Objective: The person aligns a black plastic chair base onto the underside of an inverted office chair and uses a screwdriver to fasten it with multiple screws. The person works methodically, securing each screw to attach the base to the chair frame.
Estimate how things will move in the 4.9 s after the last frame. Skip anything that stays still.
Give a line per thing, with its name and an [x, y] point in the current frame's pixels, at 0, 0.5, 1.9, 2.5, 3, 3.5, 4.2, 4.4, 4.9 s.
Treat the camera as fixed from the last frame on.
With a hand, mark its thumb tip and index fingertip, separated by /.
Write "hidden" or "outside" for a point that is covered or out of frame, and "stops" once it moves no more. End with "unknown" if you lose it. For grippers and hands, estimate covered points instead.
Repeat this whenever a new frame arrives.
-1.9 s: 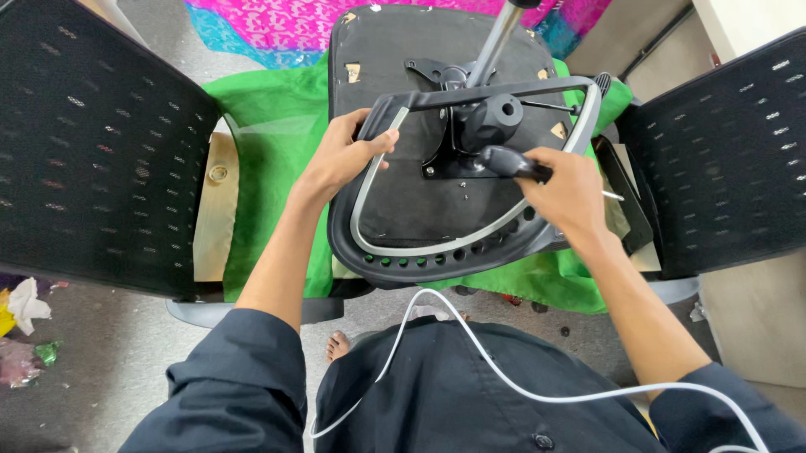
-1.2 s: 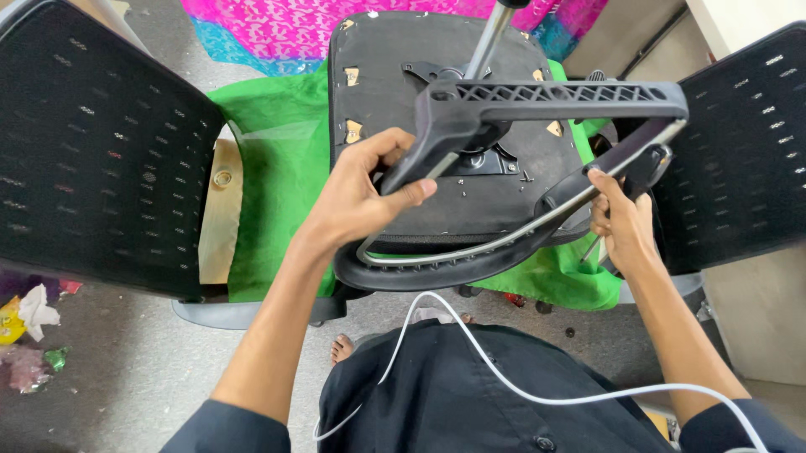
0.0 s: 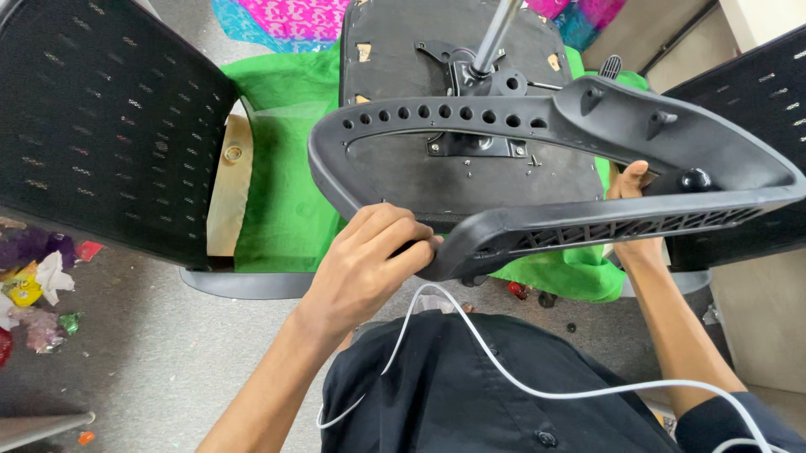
black plastic loop armrest frame: [554, 126] [555, 97] [566, 82] [570, 85] [562, 89] [563, 94] [561, 70] [541, 70] [537, 72]
black-handled screwdriver: [661, 184] [666, 185] [672, 173] [657, 182] [630, 190] [635, 193] [637, 257] [633, 245] [648, 214]
left hand: [427, 264]/[425, 252] [444, 232]/[432, 230] [453, 194]/[463, 181] [440, 181]/[450, 173] [383, 139]/[370, 86] [417, 117]/[424, 139] [390, 112]/[401, 138] [372, 125]/[386, 147] [371, 114]/[377, 131]
right hand: [639, 167]/[619, 209] [651, 154]/[638, 191] [631, 148]/[623, 129] [634, 188]/[635, 183] [625, 197]/[637, 186] [618, 203]/[634, 193] [643, 199]/[639, 203] [651, 183]/[660, 196] [659, 183]/[645, 196]

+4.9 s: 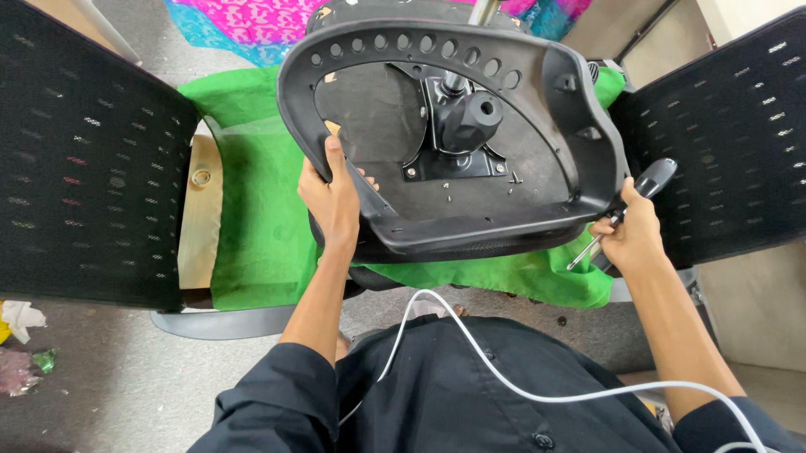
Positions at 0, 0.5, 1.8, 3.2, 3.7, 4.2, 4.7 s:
black-handled screwdriver: [623, 211] [635, 187] [532, 177] [520, 180] [514, 173] [425, 198] [410, 194]
left hand: [333, 135]/[342, 150] [340, 140]/[327, 142] [352, 175]/[338, 168] [378, 198]/[360, 182] [376, 196]/[364, 178] [379, 205]/[376, 181] [381, 208]/[378, 179]
right hand: [631, 180]/[618, 194] [619, 171]/[614, 171] [510, 194]/[530, 185] [510, 188]/[520, 179] [499, 181]/[509, 175] [409, 211]/[419, 199] [397, 208]/[405, 191]

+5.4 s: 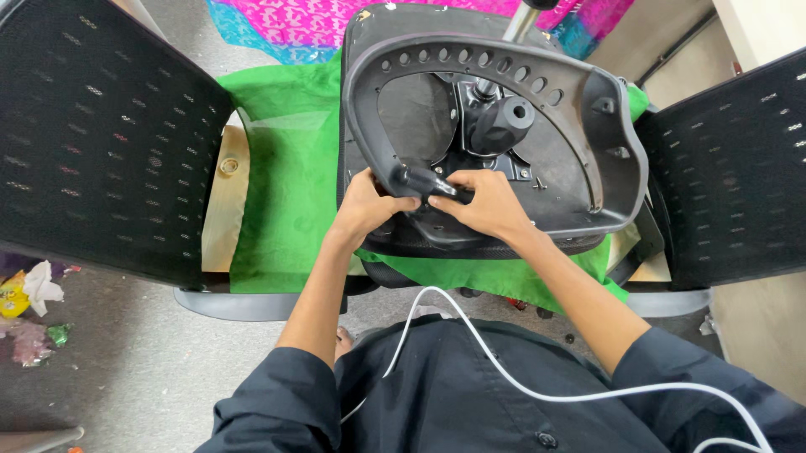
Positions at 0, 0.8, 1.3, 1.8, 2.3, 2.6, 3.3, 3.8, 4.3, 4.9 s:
black-handled screwdriver: [451, 191] [527, 210] [506, 239] [505, 239] [498, 235] [490, 241] [499, 228] [500, 231] [495, 232] [488, 238]
left hand: [415, 205]/[406, 180] [419, 200]/[408, 172] [418, 196]/[407, 172] [419, 197]/[408, 171] [418, 195]/[407, 169] [415, 191]/[416, 176] [419, 191]/[412, 160] [418, 190]/[409, 158] [418, 190]/[409, 160] [416, 188]/[400, 153]
right hand: [432, 200]/[442, 188] [515, 207]/[505, 205] [492, 240]/[488, 229] [489, 243]/[483, 231] [479, 233]/[493, 207] [483, 254]/[494, 229] [500, 246]/[514, 216] [495, 240]/[518, 236] [497, 251]/[511, 227] [486, 279]/[488, 218]

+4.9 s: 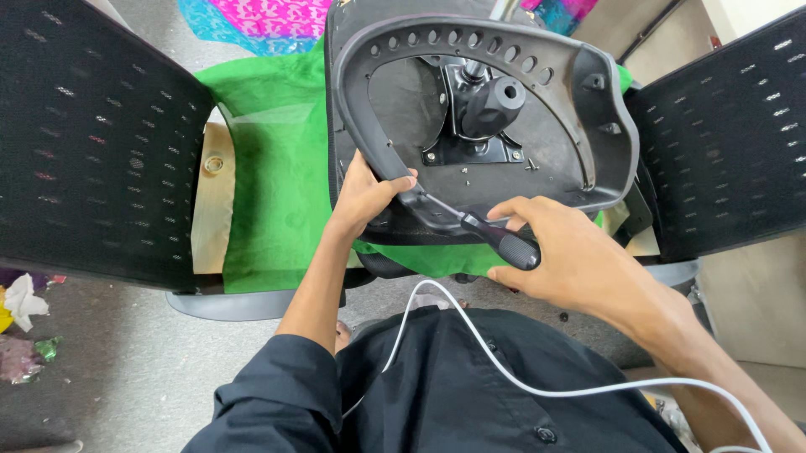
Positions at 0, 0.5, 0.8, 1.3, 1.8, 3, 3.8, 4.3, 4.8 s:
left hand: [409, 183]/[391, 149] [413, 182]/[392, 144] [412, 182]/[392, 145] [410, 184]/[394, 148] [407, 178]/[334, 114] [406, 183]/[419, 186] stops
right hand: [486, 272]/[485, 210] [497, 220]/[491, 209] [483, 246]/[495, 211] [481, 238]/[481, 245] [471, 245]/[489, 221] [472, 221]/[486, 206] [493, 244]/[485, 226] [509, 202]/[495, 229] [483, 275]/[480, 244]

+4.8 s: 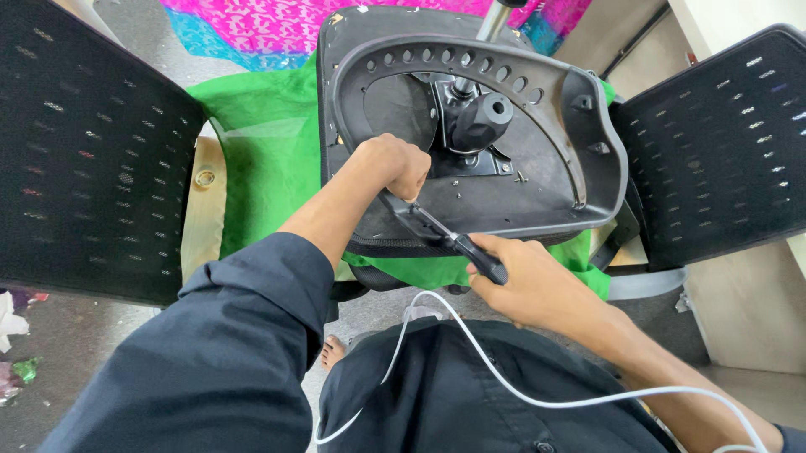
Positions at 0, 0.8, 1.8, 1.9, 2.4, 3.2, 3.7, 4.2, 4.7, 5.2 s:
black-handled screwdriver: [466, 247] [484, 243] [467, 264] [467, 258] [471, 261] [471, 242] [463, 256] [470, 255] stops
right hand: [474, 280]/[471, 249] [501, 227]/[469, 243] [467, 256]/[457, 265] [470, 244]/[448, 253] [478, 244]/[443, 264] [491, 230]/[465, 247] [479, 251]/[457, 263] stops

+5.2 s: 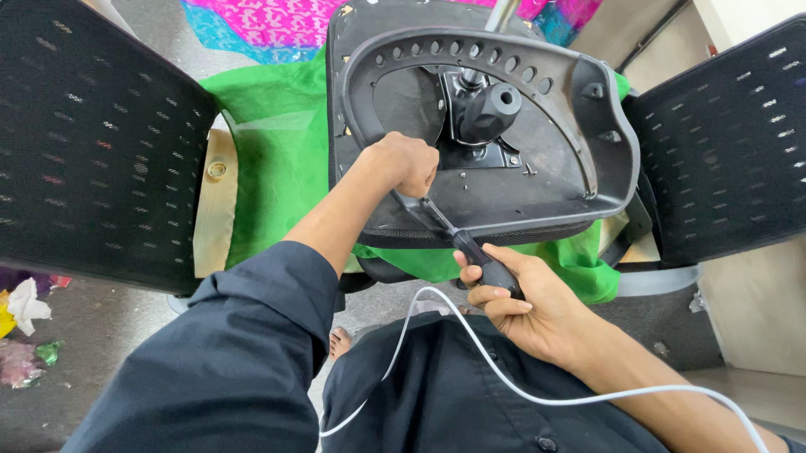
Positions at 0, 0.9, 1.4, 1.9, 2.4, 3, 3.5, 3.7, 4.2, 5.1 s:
right hand: [489, 247]/[465, 258] [475, 238]/[456, 248] [486, 230]/[461, 241] [491, 241]/[465, 263] [490, 235]/[457, 241] [484, 226]/[465, 245] [489, 229]/[463, 236] [500, 228]/[470, 223] [487, 232]/[460, 244] [490, 226]/[461, 227]

